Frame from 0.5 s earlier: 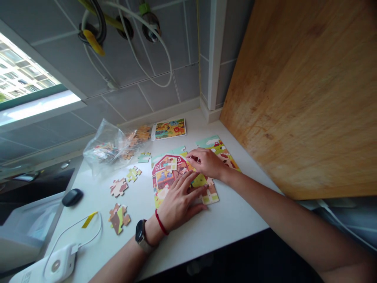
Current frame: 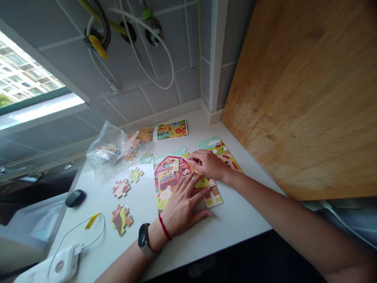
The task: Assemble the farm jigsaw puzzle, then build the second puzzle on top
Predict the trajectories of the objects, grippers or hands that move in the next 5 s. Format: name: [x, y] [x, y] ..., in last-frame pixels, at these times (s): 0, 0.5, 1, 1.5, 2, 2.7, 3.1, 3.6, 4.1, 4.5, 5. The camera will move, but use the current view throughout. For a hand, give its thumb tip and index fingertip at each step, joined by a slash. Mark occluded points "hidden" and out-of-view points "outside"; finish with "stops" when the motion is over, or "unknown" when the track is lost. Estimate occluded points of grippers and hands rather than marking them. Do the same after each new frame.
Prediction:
brown and yellow fence puzzle piece: [214, 197] [215, 197] [214, 200] [214, 195] [214, 196] [215, 196] [217, 204] [219, 210] [238, 198] [243, 187] [245, 184]
left hand: [212, 214]/[211, 189] [213, 218]/[211, 189] [211, 213]/[211, 196] [210, 207]/[210, 189] [211, 208]/[210, 191] [211, 208]/[211, 190] [214, 217]/[214, 198] [212, 217]/[215, 215] [229, 207]/[237, 208] [239, 195]/[247, 192] [244, 199]/[251, 188]
right hand: [190, 161]/[187, 163] [189, 161]/[187, 163] [190, 163]/[186, 165] [190, 164]/[187, 166] [190, 163]/[186, 165] [189, 164]/[187, 166] [210, 129]/[208, 131] [211, 132]/[210, 135] [211, 131]/[212, 136] [209, 131]/[209, 135] [209, 132]/[208, 136]

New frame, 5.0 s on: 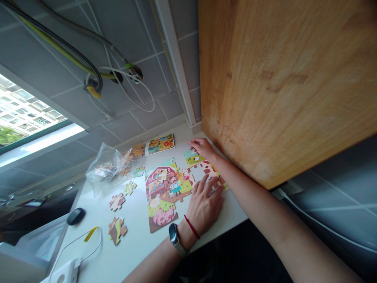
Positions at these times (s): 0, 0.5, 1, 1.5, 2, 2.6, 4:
left hand: [220, 197]/[225, 187] [221, 198]/[226, 188] [223, 203]/[221, 192] [213, 216]/[211, 195] [163, 179]/[162, 171] [166, 184]/[162, 168] [158, 179]/[160, 169]
right hand: [189, 143]/[189, 146] [188, 143]/[189, 147] [188, 143]/[189, 147] [188, 144]/[189, 147] [185, 146]/[188, 149] [183, 148]/[188, 150] [183, 149]/[188, 150]

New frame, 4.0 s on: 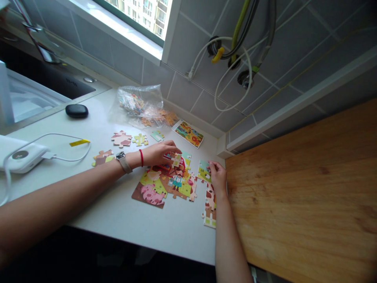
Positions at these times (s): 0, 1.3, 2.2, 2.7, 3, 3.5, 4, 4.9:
pale yellow puzzle piece: [177, 160] [185, 183] stops
light green puzzle piece: [140, 140] [140, 140] hidden hidden hidden [165, 134] [183, 165] [193, 169]
left hand: [172, 160]/[181, 155] [173, 154]/[170, 144] [153, 143]/[158, 138] [155, 143]/[150, 137] [151, 138]/[152, 136] [165, 137]/[171, 135] [181, 167]/[189, 159] [182, 183]/[188, 175]
right hand: [210, 161]/[207, 163] [209, 161]/[207, 163] [209, 161]/[207, 163] [209, 161]/[207, 164] [209, 161]/[207, 163] [209, 161]/[207, 164] [196, 167]/[192, 162] [200, 164]/[198, 162]

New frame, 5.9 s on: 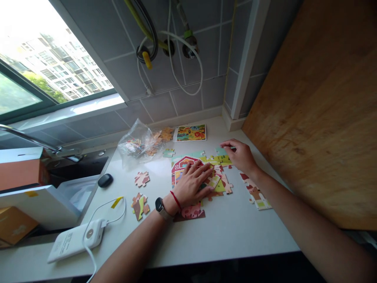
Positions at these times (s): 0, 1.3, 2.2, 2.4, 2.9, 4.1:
left hand: [214, 189]/[214, 170] [215, 186]/[213, 172] [216, 187]/[214, 171] [216, 188]/[214, 171] [215, 187]/[214, 167] [205, 178]/[201, 160]
right hand: [226, 146]/[219, 146] [222, 154]/[215, 145] [217, 159]/[215, 149] [217, 159]/[214, 148] [217, 158]/[214, 150] [221, 153]/[216, 146]

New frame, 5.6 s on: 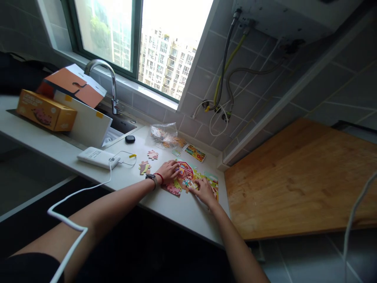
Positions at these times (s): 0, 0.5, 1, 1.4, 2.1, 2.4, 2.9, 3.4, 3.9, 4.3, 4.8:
pale yellow puzzle piece: [194, 186] [195, 185] [192, 184] [191, 184] [189, 187] [191, 186] [200, 180] hidden hidden hidden hidden
pink puzzle piece with brown spots: [152, 155] [152, 155] [152, 155] [152, 155] [155, 155] [157, 155] [188, 169] [199, 179] [206, 179] [204, 180] [203, 180]
brown and pink cow puzzle piece: [156, 156] [156, 156] [156, 156] [156, 156] [158, 155] [158, 155] [190, 166] [193, 176] [192, 172] stops
left hand: [180, 170]/[180, 168] [179, 169]/[178, 167] [179, 169]/[178, 167] [169, 165]/[171, 158] unknown
right hand: [190, 188]/[192, 182] [191, 189]/[193, 178] [190, 187]/[191, 178] [193, 187]/[192, 180] [196, 187]/[193, 182] [198, 186]/[194, 181] [206, 181]/[203, 177] [201, 183]/[199, 186] [209, 181]/[208, 183] stops

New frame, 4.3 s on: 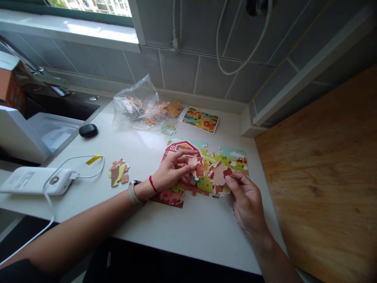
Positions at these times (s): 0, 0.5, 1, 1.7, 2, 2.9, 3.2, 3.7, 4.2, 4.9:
pink puzzle piece with brown spots: [219, 174] [217, 177] [217, 179] [209, 183] [211, 181] [200, 194] [204, 199] stops
brown and pink cow puzzle piece: [197, 166] [198, 166] [199, 170] [196, 182] [194, 180] [203, 165] [209, 175] [232, 171] [225, 172] [231, 175]
left hand: [198, 166]/[195, 155] [200, 166]/[186, 165] [196, 159]/[189, 164] [198, 169]/[196, 173] [199, 167]/[194, 171] [199, 166]/[188, 168] [207, 189]/[200, 190] [205, 192]/[205, 194] stops
right hand: [227, 176]/[227, 179] [224, 178]/[226, 179] [223, 178]/[227, 176] [216, 181]/[217, 179] [221, 178]/[223, 175] [211, 187]/[208, 187] [214, 185]/[211, 183] [237, 170]/[235, 163] [233, 172]/[228, 165] [235, 173]/[230, 169]

